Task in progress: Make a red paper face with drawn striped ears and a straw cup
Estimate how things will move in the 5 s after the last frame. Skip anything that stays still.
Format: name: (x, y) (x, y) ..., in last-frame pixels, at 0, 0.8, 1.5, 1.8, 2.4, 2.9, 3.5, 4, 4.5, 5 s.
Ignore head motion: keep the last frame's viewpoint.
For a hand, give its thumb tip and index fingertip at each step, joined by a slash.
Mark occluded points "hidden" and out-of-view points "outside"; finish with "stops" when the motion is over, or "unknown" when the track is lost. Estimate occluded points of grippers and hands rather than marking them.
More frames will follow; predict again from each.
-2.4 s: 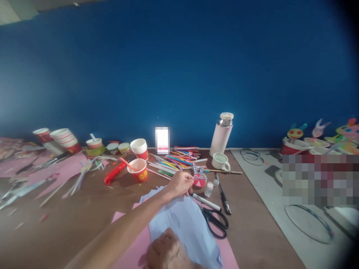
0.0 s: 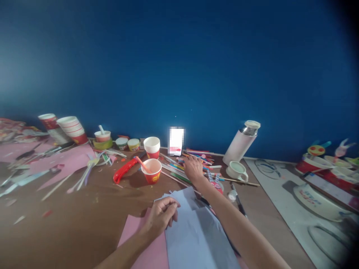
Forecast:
red paper cup with yellow logo: (151, 171) (150, 172) (183, 200) (183, 206) stops
joined blue and pink straws: (141, 163) (141, 163) (171, 194) (169, 201) (172, 199) (172, 198) (175, 191) (173, 191) stops
left hand: (178, 203)/(179, 209) (178, 204)/(179, 211) (162, 202)/(159, 184) (174, 202)/(177, 203) (176, 201)/(179, 203) (178, 199)/(180, 202) (180, 194)/(184, 191) (177, 195)/(181, 187) (177, 193)/(180, 189) (176, 192)/(179, 191)

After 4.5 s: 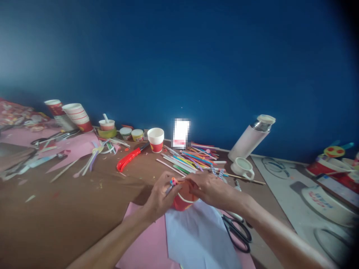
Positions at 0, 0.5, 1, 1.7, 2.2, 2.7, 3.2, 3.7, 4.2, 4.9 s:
left hand: (179, 185)/(183, 181) (178, 184)/(181, 183) (178, 186)/(181, 185) (179, 187)/(183, 186) (181, 187)/(185, 187) (181, 187)/(187, 187) (181, 188)/(186, 187) (181, 188)/(185, 189) (183, 187)/(185, 188) (179, 186)/(181, 187)
right hand: (190, 186)/(187, 189) (193, 184)/(186, 187) (195, 182)/(187, 188) (190, 187)/(184, 191) (188, 187)/(188, 188) (189, 188)/(188, 188) (189, 191)/(190, 195) (189, 190)/(191, 196) (190, 192)/(192, 197) (207, 197)/(200, 196)

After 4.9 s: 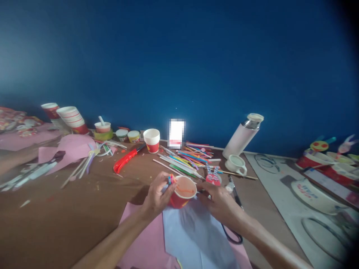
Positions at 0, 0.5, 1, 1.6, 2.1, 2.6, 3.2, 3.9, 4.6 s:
red paper cup with yellow logo: (183, 192) (182, 192) (182, 191) (184, 192) (182, 192) (187, 194) (187, 196) stops
joined blue and pink straws: (171, 180) (170, 181) (171, 179) (177, 180) (174, 180) (179, 184) (184, 189) (185, 190) (187, 195)
orange straw piece: (183, 189) (183, 189) (184, 188) (188, 189) (185, 190) (191, 196) (191, 200) stops
left hand: (175, 184)/(177, 185) (172, 184)/(175, 186) (174, 184)/(177, 186) (176, 181)/(181, 178) (173, 182)/(176, 184) (178, 187)/(182, 190) (184, 191)/(188, 196) (183, 191)/(188, 198) (184, 195)/(188, 203)
right hand: (201, 193)/(195, 193) (202, 198)/(196, 199) (203, 200)/(198, 199) (202, 195)/(195, 196) (200, 195)/(196, 198) (185, 209)/(189, 177) (185, 213)/(185, 183) (186, 211)/(184, 185) (186, 209)/(188, 183)

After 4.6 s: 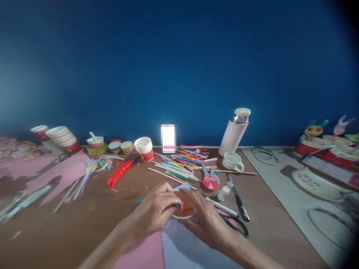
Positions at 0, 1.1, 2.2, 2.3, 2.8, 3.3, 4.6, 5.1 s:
joined blue and pink straws: (179, 205) (179, 194) (180, 191) (180, 192) (181, 192) (182, 193) (156, 193) (161, 188)
orange straw piece: (188, 209) hidden hidden hidden hidden hidden hidden (204, 242)
left hand: (177, 205)/(182, 213) (174, 197)/(179, 202) (177, 193)/(178, 200) (177, 194)/(178, 201) (178, 196)/(180, 201) (173, 194)/(180, 188) unknown
right hand: (182, 219)/(181, 191) (186, 204)/(182, 206) (200, 204)/(196, 208) (200, 204)/(196, 209) (208, 208)/(196, 211) (207, 211)/(196, 206) (161, 186)/(163, 189) (171, 190)/(163, 192)

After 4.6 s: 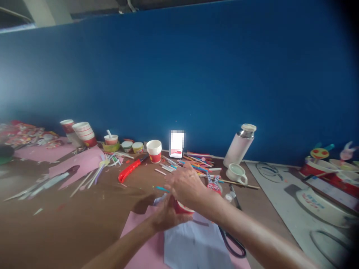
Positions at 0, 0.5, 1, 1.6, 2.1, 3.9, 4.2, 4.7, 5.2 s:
red paper cup with yellow logo: hidden (182, 206) (182, 207) (179, 206) (177, 204) (184, 198) (180, 193) (181, 195) (186, 198)
joined blue and pink straws: (165, 189) (170, 185) (178, 181) (179, 189) hidden (192, 196) (194, 189) (193, 192) (195, 194)
right hand: (171, 184)/(172, 186) (179, 188)/(171, 189) (186, 188)/(179, 184) (188, 195)/(184, 196) (190, 200)/(190, 210) (197, 180)/(195, 176) (194, 192)/(194, 182) (195, 191)/(193, 187) (197, 195)/(190, 190)

